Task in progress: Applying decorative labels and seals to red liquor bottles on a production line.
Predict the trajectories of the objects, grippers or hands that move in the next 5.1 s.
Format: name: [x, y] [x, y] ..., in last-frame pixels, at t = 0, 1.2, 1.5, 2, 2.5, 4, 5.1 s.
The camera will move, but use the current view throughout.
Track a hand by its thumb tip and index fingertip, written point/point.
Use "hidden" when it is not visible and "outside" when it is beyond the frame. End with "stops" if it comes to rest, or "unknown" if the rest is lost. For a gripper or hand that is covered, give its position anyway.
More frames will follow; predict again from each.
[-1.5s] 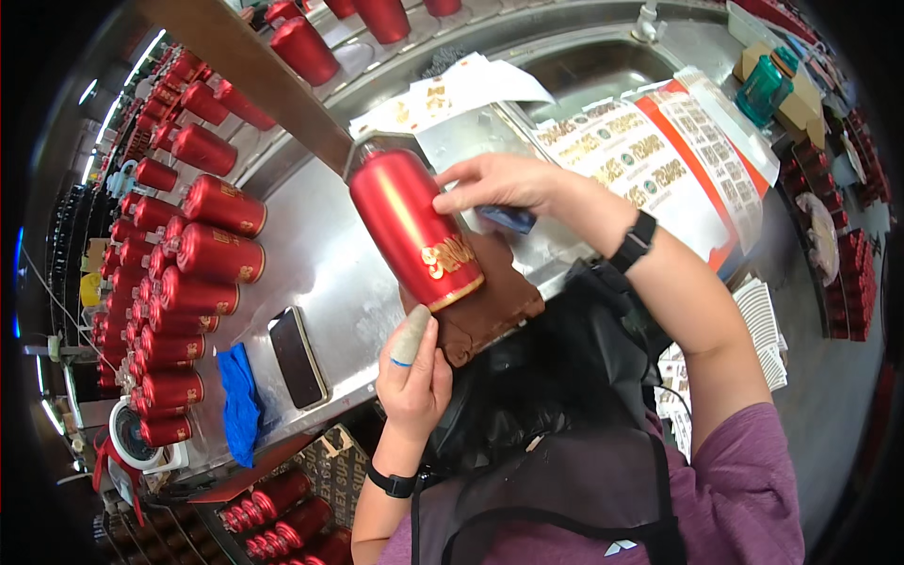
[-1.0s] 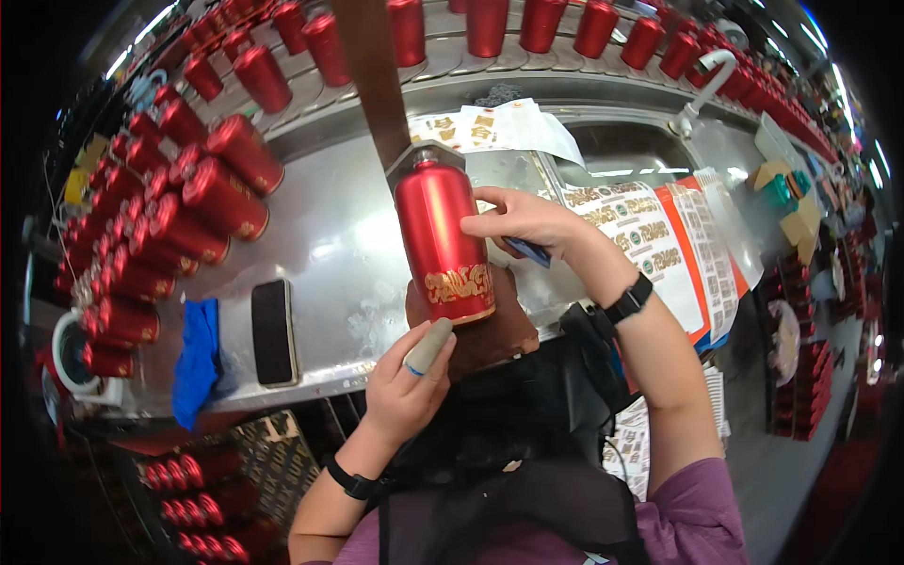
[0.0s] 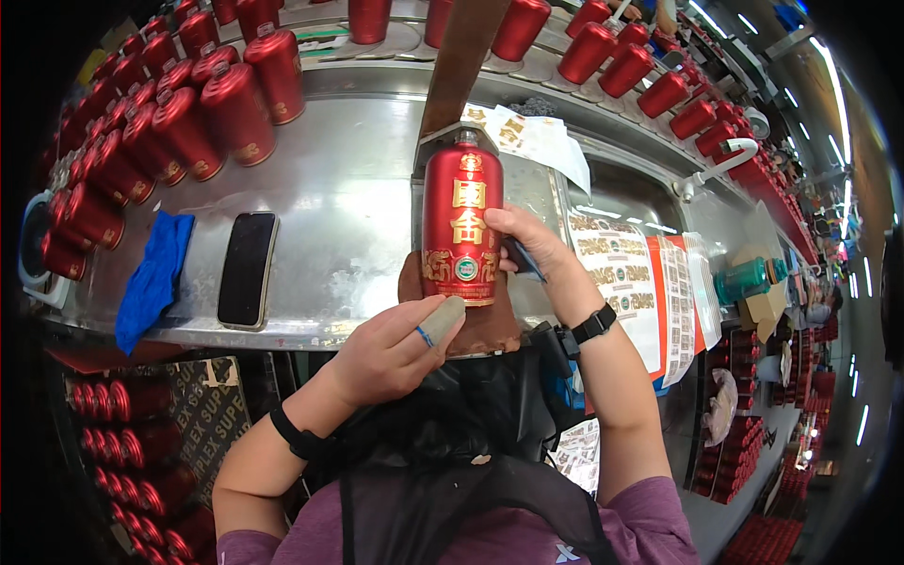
red liquor bottle: [462, 222] [456, 222] [452, 221] [451, 221] [457, 222] [450, 221] [460, 204]
dark blue squeegee card: [523, 257] [524, 263] [491, 281] [489, 273] [514, 267] [488, 305] [486, 289]
left hand: [435, 339]/[458, 319] [421, 342]/[443, 320] [417, 341]/[443, 320] [415, 341]/[445, 321] [419, 339]/[447, 321] [416, 343]/[443, 320] [460, 328]/[494, 305]
right hand: [476, 206]/[462, 207] [463, 220]/[453, 201] [445, 230]/[459, 199] [441, 231]/[457, 185] [462, 213]/[451, 192] [444, 245]/[478, 207] [443, 248]/[468, 204]

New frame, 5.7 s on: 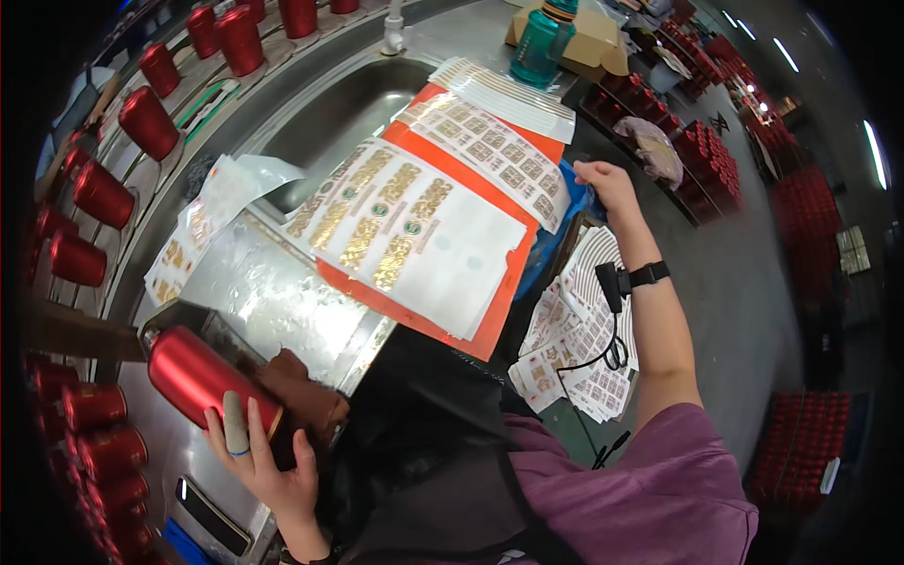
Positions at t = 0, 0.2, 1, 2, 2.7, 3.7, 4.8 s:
dark blue squeegee card: hidden hidden [503, 174] [275, 334] hidden [294, 378] [295, 369]
gold square seal decal: hidden hidden [434, 132] hidden hidden [211, 375] [210, 373]
left hand: [293, 431]/[248, 399] [284, 427]/[230, 400] [289, 426]/[199, 417] [295, 424]/[198, 400] [229, 388]/[171, 375] [180, 369]/[171, 348] [178, 383]/[169, 350]
right hand: [572, 162]/[571, 173] [563, 181]/[564, 194] [448, 149]/[438, 127] [227, 344]/[221, 344] [203, 359]/[191, 345] [215, 396]/[206, 338] [211, 373]/[215, 335]

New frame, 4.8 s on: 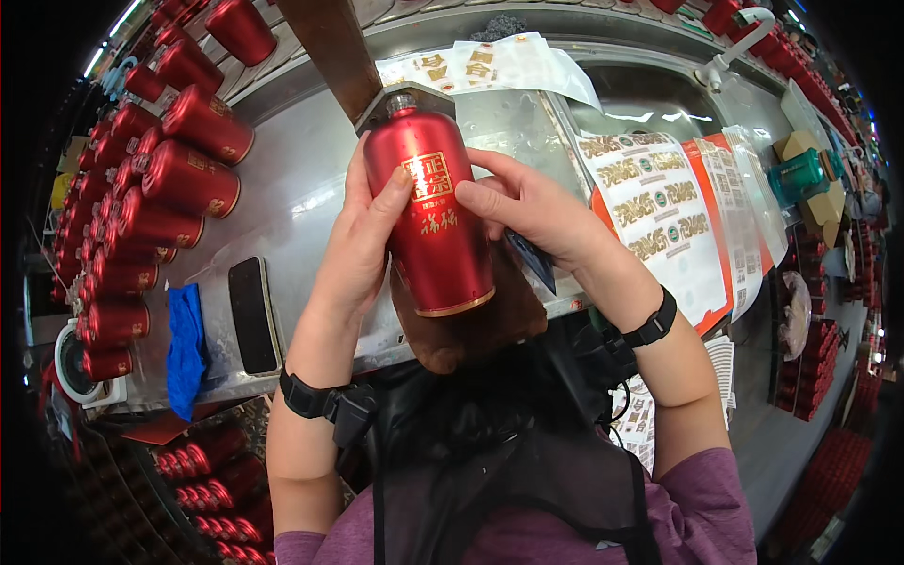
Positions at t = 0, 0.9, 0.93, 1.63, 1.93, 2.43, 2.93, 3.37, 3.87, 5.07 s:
red liquor bottle: [429, 209] [424, 207] [424, 207] [425, 210] [426, 210] [429, 209] [428, 210] [429, 209] [435, 208] [450, 207]
dark blue squeegee card: [531, 260] [495, 272] [494, 272] [493, 273] [507, 260] [512, 241] [512, 239] [462, 152] [429, 347] [468, 195]
gold square seal decal: [431, 191] [427, 187] [427, 187] [429, 190] [429, 190] [430, 191] [431, 189] [434, 191] [451, 187] [455, 173]
left hand: [403, 169]/[387, 134] [450, 203]/[397, 143] [450, 205]/[397, 143] [418, 186]/[395, 141] [421, 205]/[393, 150] [444, 219]/[398, 153] [444, 218]/[392, 152] [445, 216]/[394, 150] [485, 324]/[372, 203] [422, 92]/[451, 105]
right hand: [454, 192]/[451, 163] [490, 268]/[491, 233] [489, 268]/[491, 234] [486, 269]/[491, 236] [500, 227]/[492, 211] [447, 189]/[459, 155] [453, 188]/[463, 157] [463, 137]/[453, 111] [459, 297]/[426, 288] [504, 169]/[487, 144]

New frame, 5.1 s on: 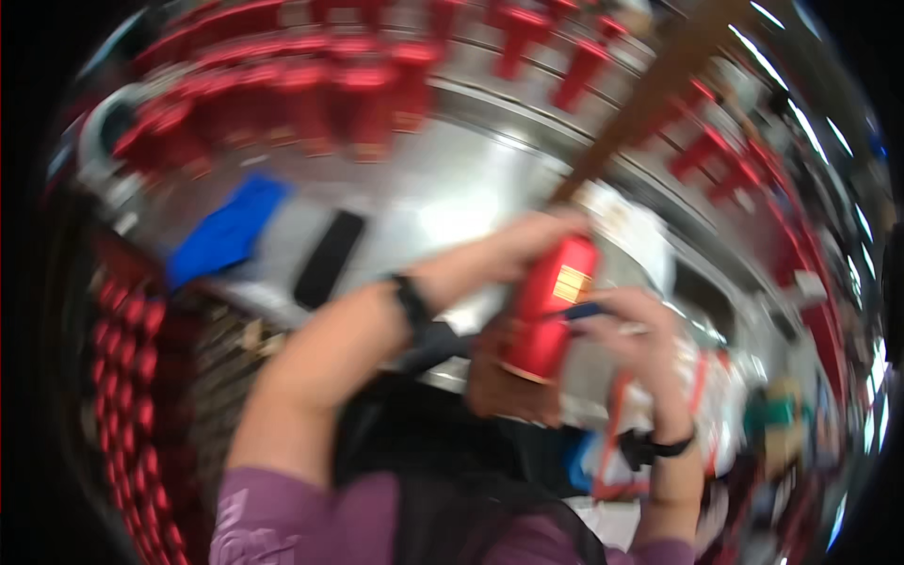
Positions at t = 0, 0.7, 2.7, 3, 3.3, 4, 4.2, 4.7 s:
red liquor bottle: [548, 305] [482, 399] hidden hidden hidden hidden hidden hidden
red liquor bottle: hidden hidden [648, 106] [650, 115] [689, 140] [526, 342] [528, 317] [534, 310]
dark blue squeegee card: [579, 311] [540, 402] [675, 144] [647, 119] [711, 185] [597, 366] [646, 275] [639, 232]
gold two-character decal: hidden hidden hidden hidden hidden [626, 216] [626, 216] [604, 220]
left hand: [592, 222]/[596, 241] [483, 300]/[493, 313] unknown
right hand: [611, 311]/[612, 290] [570, 343]/[558, 324] [666, 107]/[683, 127] [640, 89]/[677, 96] [693, 132]/[717, 112] [574, 302]/[552, 278] [630, 225]/[622, 234] [614, 213]/[616, 193]

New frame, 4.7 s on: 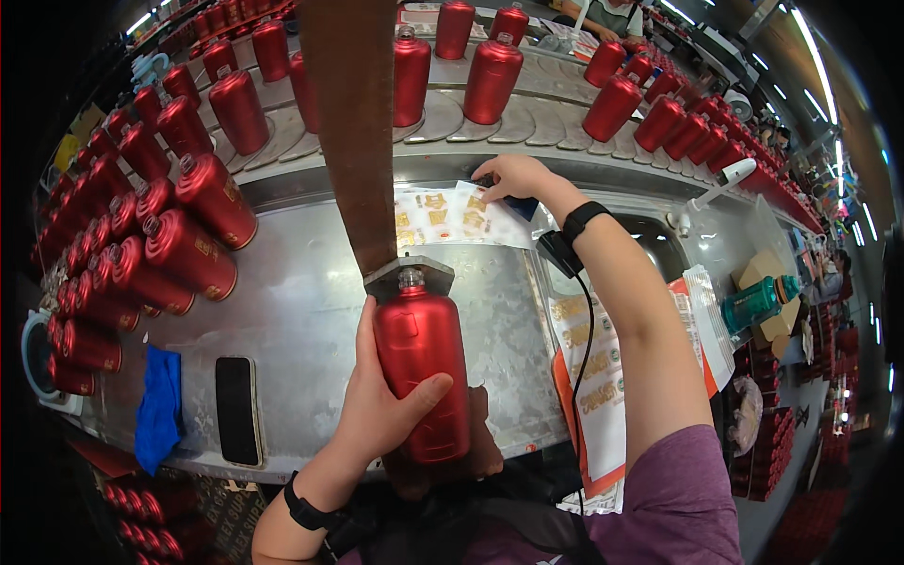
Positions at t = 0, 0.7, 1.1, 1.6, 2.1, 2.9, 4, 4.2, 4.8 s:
dark blue squeegee card: [520, 206] [504, 200] [633, 252] [607, 312] [524, 371] [496, 368] stops
gold two-character decal: [476, 215] [475, 192] [602, 241] [549, 273] [438, 373] [425, 370] stops
left hand: [444, 380]/[369, 301] [441, 446]/[372, 352] [436, 440]/[368, 355] [441, 444]/[372, 339] [408, 379]/[362, 308] [446, 390]/[364, 308] [435, 381]/[363, 303] unknown
right hand: [483, 202]/[476, 179] [479, 170]/[477, 166] [610, 232]/[612, 235] [571, 271]/[566, 262] [448, 342]/[444, 336] [432, 334]/[431, 322] [427, 327]/[424, 314] stops

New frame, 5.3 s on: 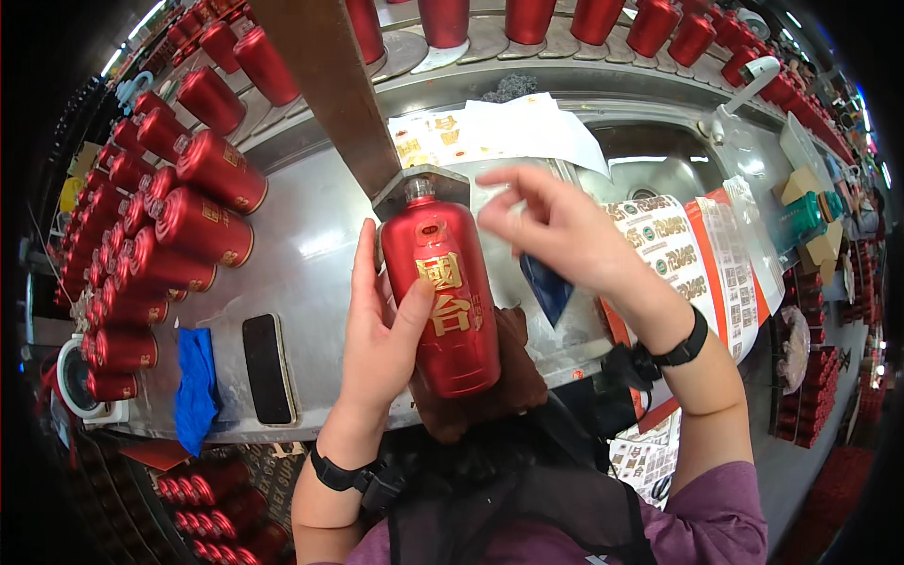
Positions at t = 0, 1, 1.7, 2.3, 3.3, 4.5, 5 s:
dark blue squeegee card: [547, 287] [536, 352] [529, 349] [530, 349] [529, 350] [503, 285] [528, 235]
left hand: [429, 281]/[373, 226] [422, 274]/[385, 223] [413, 285]/[374, 233] [450, 315]/[396, 239] [457, 318]/[402, 238] [421, 274]/[375, 224] [434, 231]/[419, 203]
right hand: [486, 221]/[481, 183] [477, 315]/[463, 249] [468, 302]/[464, 247] [464, 311]/[459, 241] [466, 306]/[455, 241] [432, 228]/[448, 175] [520, 170]/[488, 186]

